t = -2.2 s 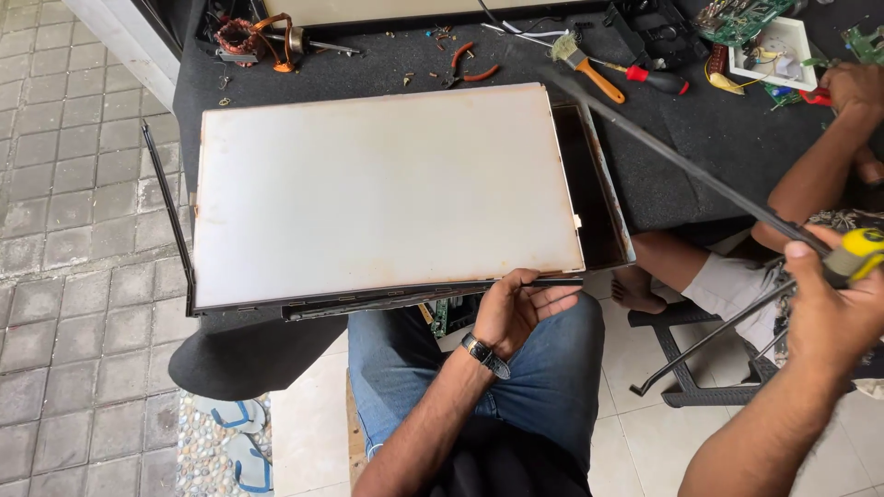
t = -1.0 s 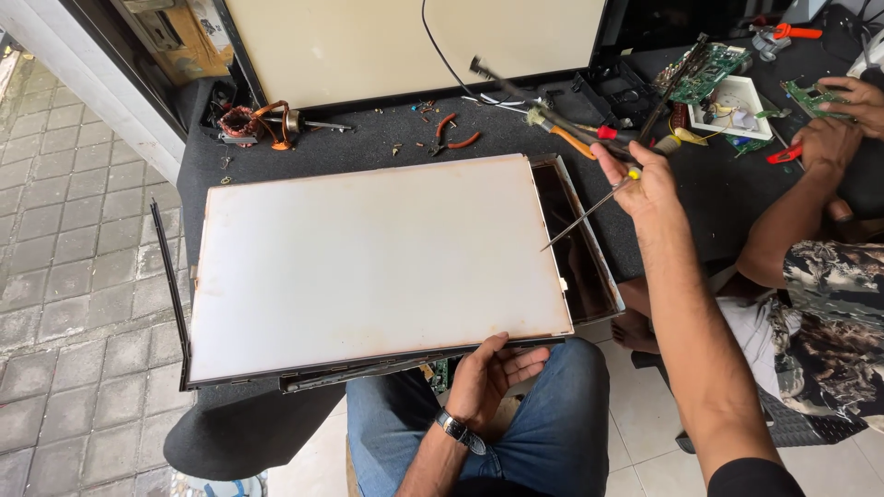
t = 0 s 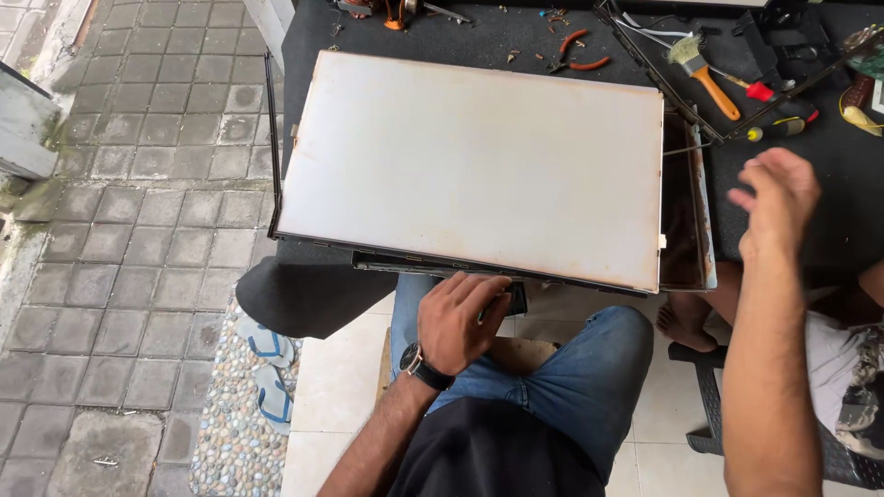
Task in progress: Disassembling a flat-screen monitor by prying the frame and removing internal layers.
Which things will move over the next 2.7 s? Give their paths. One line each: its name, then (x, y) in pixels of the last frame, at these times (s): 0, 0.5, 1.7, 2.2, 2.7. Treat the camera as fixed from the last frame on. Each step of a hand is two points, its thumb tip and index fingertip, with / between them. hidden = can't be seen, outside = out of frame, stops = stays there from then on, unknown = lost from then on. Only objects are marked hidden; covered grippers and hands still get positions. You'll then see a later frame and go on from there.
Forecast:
long black plastic frame strip: (456, 265) (451, 262) (472, 273) (488, 275) (478, 271)
white diffuser sheets: (477, 168) (484, 169) (497, 174) (509, 170) (501, 170)
white backlight tray with rusty rim: (477, 173) (485, 173) (499, 177) (510, 173) (503, 172)
left hand: (512, 294)/(513, 280) (554, 273)/(560, 269) (387, 245)/(396, 284) (395, 262)/(402, 270) (349, 243)/(356, 259)
right hand: (751, 163)/(766, 155) (656, 192)/(657, 207) (657, 187)/(659, 201) stops

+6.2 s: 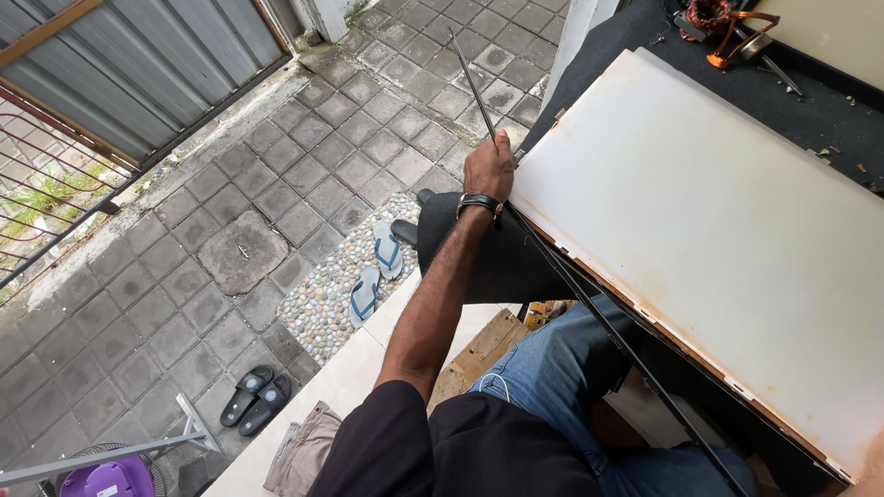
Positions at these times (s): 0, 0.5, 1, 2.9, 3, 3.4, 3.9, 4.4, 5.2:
yellow and black screwdriver: hidden hidden hidden (809, 352) (693, 310) (597, 258) (595, 242) (605, 246) (592, 256)
long black plastic frame strip: (628, 352) (618, 357) (627, 369) (640, 377) (639, 374) (635, 372) (639, 374) (636, 372) (639, 378)
short black plastic frame strip: (479, 104) (472, 114) (513, 110) (511, 107) (509, 103) (508, 104) (509, 105) (498, 92) (471, 94)
left hand: (500, 129)/(506, 161) (491, 129)/(507, 162) (526, 152)/(510, 169) (505, 148)/(509, 157) (503, 147)/(514, 170) (503, 148)/(513, 174) (499, 150)/(511, 169) (508, 143)/(513, 169) (511, 149)/(509, 165)

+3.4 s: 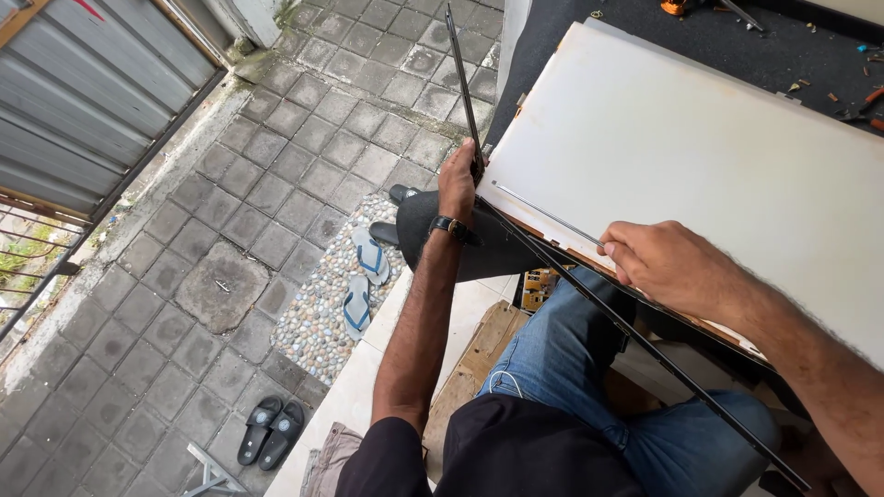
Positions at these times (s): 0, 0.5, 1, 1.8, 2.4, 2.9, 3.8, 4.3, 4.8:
yellow and black screwdriver: (587, 239) (581, 222) (591, 223) (580, 235) (574, 214) (578, 210) (579, 280) (563, 262) (559, 320)
long black plastic frame strip: (642, 341) (646, 341) (644, 341) (648, 347) (640, 344) (644, 344) (620, 349) (604, 332) (564, 373)
short black plastic frame strip: (464, 90) (465, 90) (452, 80) (424, 86) (406, 102) (415, 94) (396, 105) (385, 118) (357, 180)
left hand: (468, 137)/(483, 161) (464, 139)/(480, 157) (472, 132)/(482, 156) (477, 137)/(477, 154) (470, 139)/(473, 152) (473, 145)/(475, 155) (467, 144)/(471, 158) (457, 156)/(457, 170) (417, 206)/(435, 225)
right hand: (616, 246)/(619, 271) (604, 228)/(587, 233) (597, 224)/(585, 243) (587, 235)/(580, 254) (596, 219)/(597, 223) (597, 213)/(591, 217) (569, 273)/(559, 285) (577, 267)/(566, 265) (550, 345)/(559, 335)

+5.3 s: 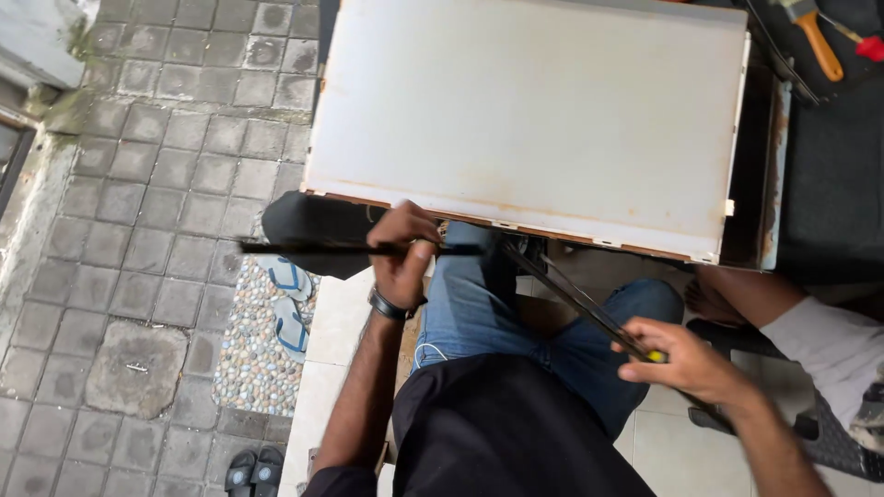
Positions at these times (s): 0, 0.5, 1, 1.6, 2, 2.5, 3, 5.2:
yellow and black screwdriver: (624, 334) (743, 405) (587, 315) (590, 314) (591, 313) (613, 321) (638, 329) (460, 252)
long black plastic frame strip: (608, 327) (677, 356) (620, 332) hidden hidden hidden (587, 294) hidden
short black plastic frame strip: (352, 248) (540, 273) hidden hidden hidden hidden hidden (569, 294)
left hand: (433, 250)/(440, 247) (562, 265)/(563, 275) (541, 264)/(546, 269) (553, 274)/(556, 281) (559, 286)/(558, 275) (537, 276)/(535, 265) (567, 272)/(562, 259) (515, 269)/(511, 273)
right hand: (616, 374)/(614, 353) (722, 403)/(718, 395) (591, 274)/(596, 274) (575, 267)/(565, 268) (553, 311)/(566, 299) (572, 276)/(575, 274) (657, 307)/(621, 305) unknown

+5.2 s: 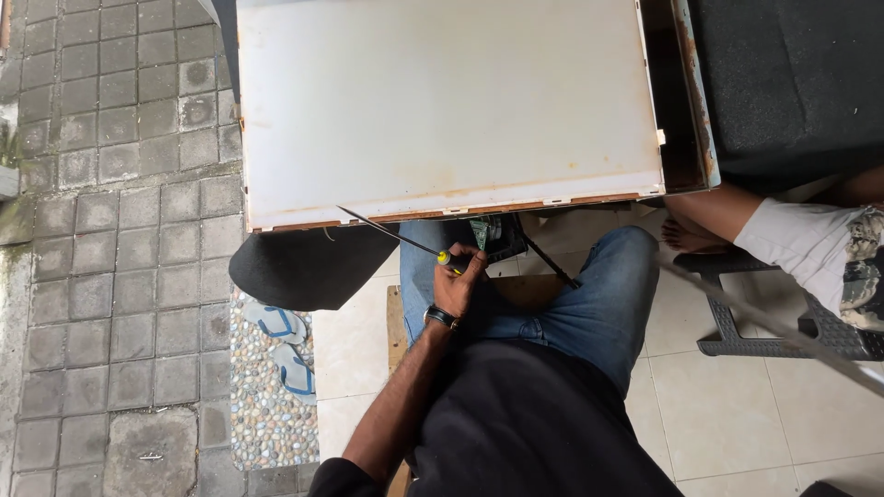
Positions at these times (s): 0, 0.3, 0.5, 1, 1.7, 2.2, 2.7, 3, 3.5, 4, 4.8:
yellow and black screwdriver: (428, 251) (422, 253) (418, 253) (416, 253) (437, 262) (610, 294) (674, 312) (679, 313) (686, 314) (722, 332) (746, 322)
long black plastic frame strip: hidden (722, 324) (659, 323) (590, 270) (567, 250) stops
left hand: (486, 253)/(483, 258) (484, 252)/(481, 257) (478, 253)/(477, 263) (483, 247)/(482, 255) (494, 258)/(490, 262) (578, 336)/(570, 313) (634, 189)/(657, 158) (637, 191)/(663, 155) (636, 170)/(664, 149) (629, 181)/(636, 128) (636, 191)/(641, 135)

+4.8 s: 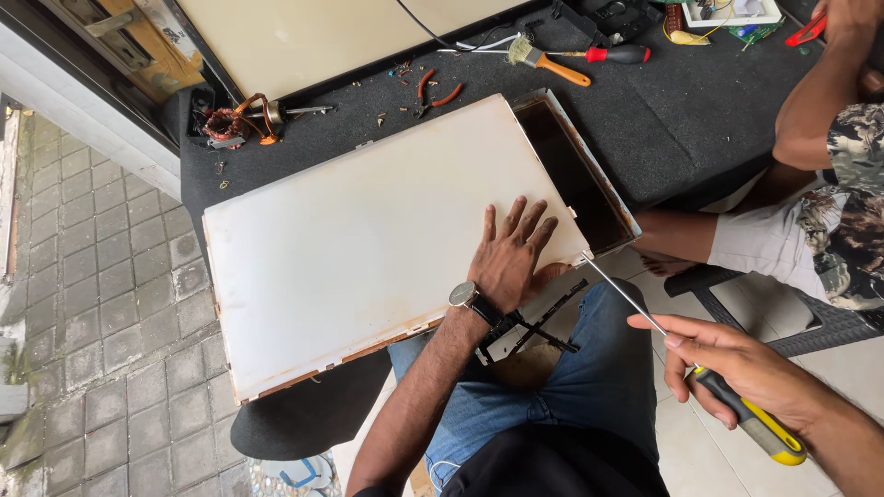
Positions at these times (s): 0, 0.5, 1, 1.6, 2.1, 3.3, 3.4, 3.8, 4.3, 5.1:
yellow and black screwdriver: (693, 364) (710, 366) (698, 252) (631, 155) (579, 162) (579, 162) hidden hidden hidden hidden
white diffuser sheets: (389, 246) (401, 242) (398, 239) (386, 238) (385, 262) outside outside outside outside outside
left hand: (567, 266)/(554, 218) (538, 248)/(561, 209) (534, 225)/(553, 181) (510, 250)/(536, 197) (541, 281)/(553, 239) outside/(208, 490) outside/(236, 496) outside outside outside
right hand: (668, 341)/(631, 319) (686, 338)/(641, 311) (687, 250)/(681, 220) (638, 174)/(641, 150) (516, 190)/(495, 191) outside outside outside outside outside

